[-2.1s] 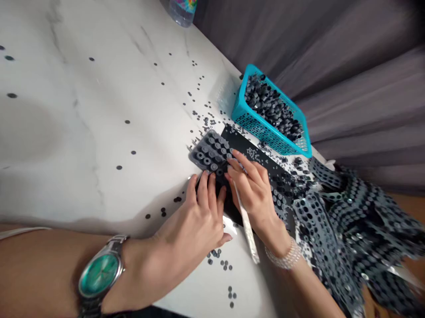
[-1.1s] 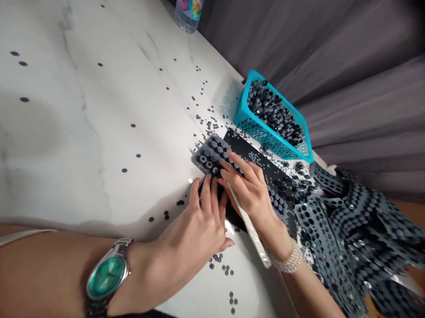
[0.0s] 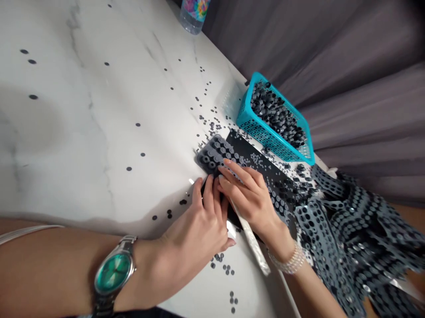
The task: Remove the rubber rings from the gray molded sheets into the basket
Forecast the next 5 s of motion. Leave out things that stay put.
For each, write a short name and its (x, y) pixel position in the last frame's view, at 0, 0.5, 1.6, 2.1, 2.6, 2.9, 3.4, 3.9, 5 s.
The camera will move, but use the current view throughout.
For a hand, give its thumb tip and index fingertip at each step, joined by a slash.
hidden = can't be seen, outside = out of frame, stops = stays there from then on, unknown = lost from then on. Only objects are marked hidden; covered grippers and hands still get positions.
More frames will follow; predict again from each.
white pen-shaped craft tool: (249, 233) (256, 230) (262, 221) (254, 232) (272, 198) (257, 211) (245, 214) (236, 209) (242, 204)
gray molded sheet of rubber rings: (250, 180) (250, 180) (250, 180) (250, 180) (250, 180) (258, 177) (254, 181) (252, 182) (249, 180)
left hand: (227, 234)/(220, 191) (227, 232)/(223, 191) (224, 234)/(220, 186) (222, 234)/(216, 182) (223, 223)/(214, 183) (212, 153)/(216, 144) (209, 169)/(218, 152) (208, 167)/(217, 151) (204, 148)/(213, 145)
right hand: (227, 188)/(216, 186) (229, 185)/(221, 184) (231, 187)/(225, 183) (225, 190)/(219, 187) (245, 159)/(243, 156) (227, 172)/(221, 169) (221, 175)/(215, 171) (231, 164)/(220, 163) (215, 166)/(207, 161)

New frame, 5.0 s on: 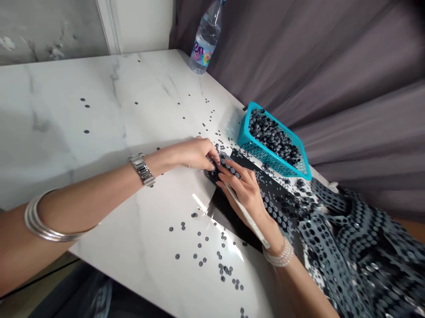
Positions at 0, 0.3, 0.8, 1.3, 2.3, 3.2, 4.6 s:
white pen-shaped craft tool: (247, 217) (237, 219) (292, 201) (350, 281) (302, 287) (318, 293) (311, 286)
left hand: (211, 167)/(219, 163) (212, 170)/(218, 164) (211, 167)/(218, 164) (256, 209)/(255, 211) (284, 254)/(286, 230) (285, 259)/(281, 234) (285, 261)/(282, 235)
right hand: (222, 182)/(215, 177) (220, 181)/(213, 180) (265, 170)/(262, 171) (309, 231)/(302, 224) (299, 244)/(291, 236) (290, 242)/(286, 236) (295, 239)/(288, 233)

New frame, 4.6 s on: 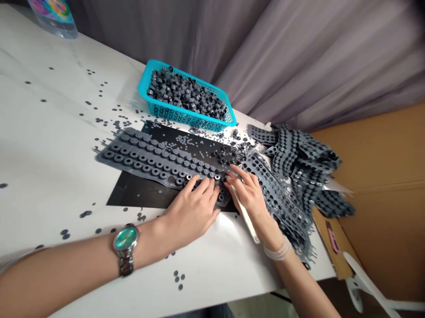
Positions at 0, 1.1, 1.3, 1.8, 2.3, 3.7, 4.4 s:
white pen-shaped craft tool: (245, 215) (253, 197) (255, 204) (262, 202) (269, 189) (267, 199) (273, 189)
left hand: (220, 207)/(219, 186) (220, 208)/(218, 186) (221, 208)/(219, 187) (223, 192)/(221, 175) (219, 169)/(217, 168) (217, 170)/(219, 171) (223, 172)/(217, 169)
right hand: (229, 184)/(223, 182) (235, 172)/(232, 172) (229, 179)/(227, 178) (232, 179)/(228, 175) (236, 172)/(231, 172) (243, 173)/(241, 174) (242, 169)/(239, 175)

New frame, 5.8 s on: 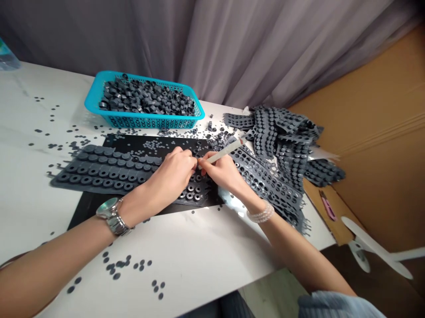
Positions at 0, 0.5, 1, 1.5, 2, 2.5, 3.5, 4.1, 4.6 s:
white pen-shaped craft tool: (222, 153) (218, 154) (248, 157) (237, 160) (237, 176) (218, 203) (216, 195) (216, 202) (228, 193)
left hand: (192, 165)/(192, 173) (190, 158)/(190, 162) (185, 152)/(186, 151) (159, 89)/(154, 87) (165, 170)/(174, 167) (176, 210)/(175, 182) (177, 213)/(178, 189) stops
right hand: (201, 160)/(203, 170) (199, 161)/(200, 170) (210, 141)/(205, 150) (220, 140)/(203, 141) (208, 155)/(206, 152) (195, 179)/(186, 175) (201, 169)/(196, 166) (194, 179)/(186, 176) (204, 170)/(201, 167)

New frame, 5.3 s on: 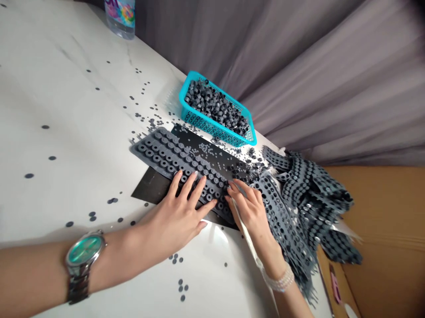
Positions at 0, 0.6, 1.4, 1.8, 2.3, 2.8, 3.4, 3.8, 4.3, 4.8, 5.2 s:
white pen-shaped craft tool: (246, 232) (260, 225) (247, 244) (251, 225) (248, 238) (240, 236) (253, 227) (244, 227) (260, 218) (240, 221) (243, 217)
right hand: (231, 197)/(225, 191) (241, 193)/(239, 190) (229, 204)/(226, 199) (247, 193)/(242, 189) (226, 201)/(222, 196) (225, 198)/(219, 193) (231, 194)/(228, 188) (228, 193)/(222, 187) (239, 186)/(236, 181) (223, 189)/(217, 183) (224, 189)/(220, 184)

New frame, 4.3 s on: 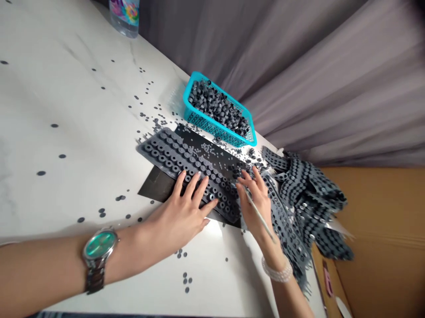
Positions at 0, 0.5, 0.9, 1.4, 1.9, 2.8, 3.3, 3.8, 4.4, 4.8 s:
white pen-shaped craft tool: (260, 216) (241, 219) (244, 215) (237, 214) (244, 229) (245, 232) (237, 231) (255, 216) (234, 214) (234, 207)
right hand: (240, 185)/(237, 181) (225, 188)/(219, 182) (226, 188)/(222, 183) (230, 182)/(224, 178) (225, 196)/(220, 192) (226, 196)/(219, 189) (222, 195)/(215, 190) (232, 186)/(229, 181) (219, 185)/(214, 180) (230, 174)/(225, 173)

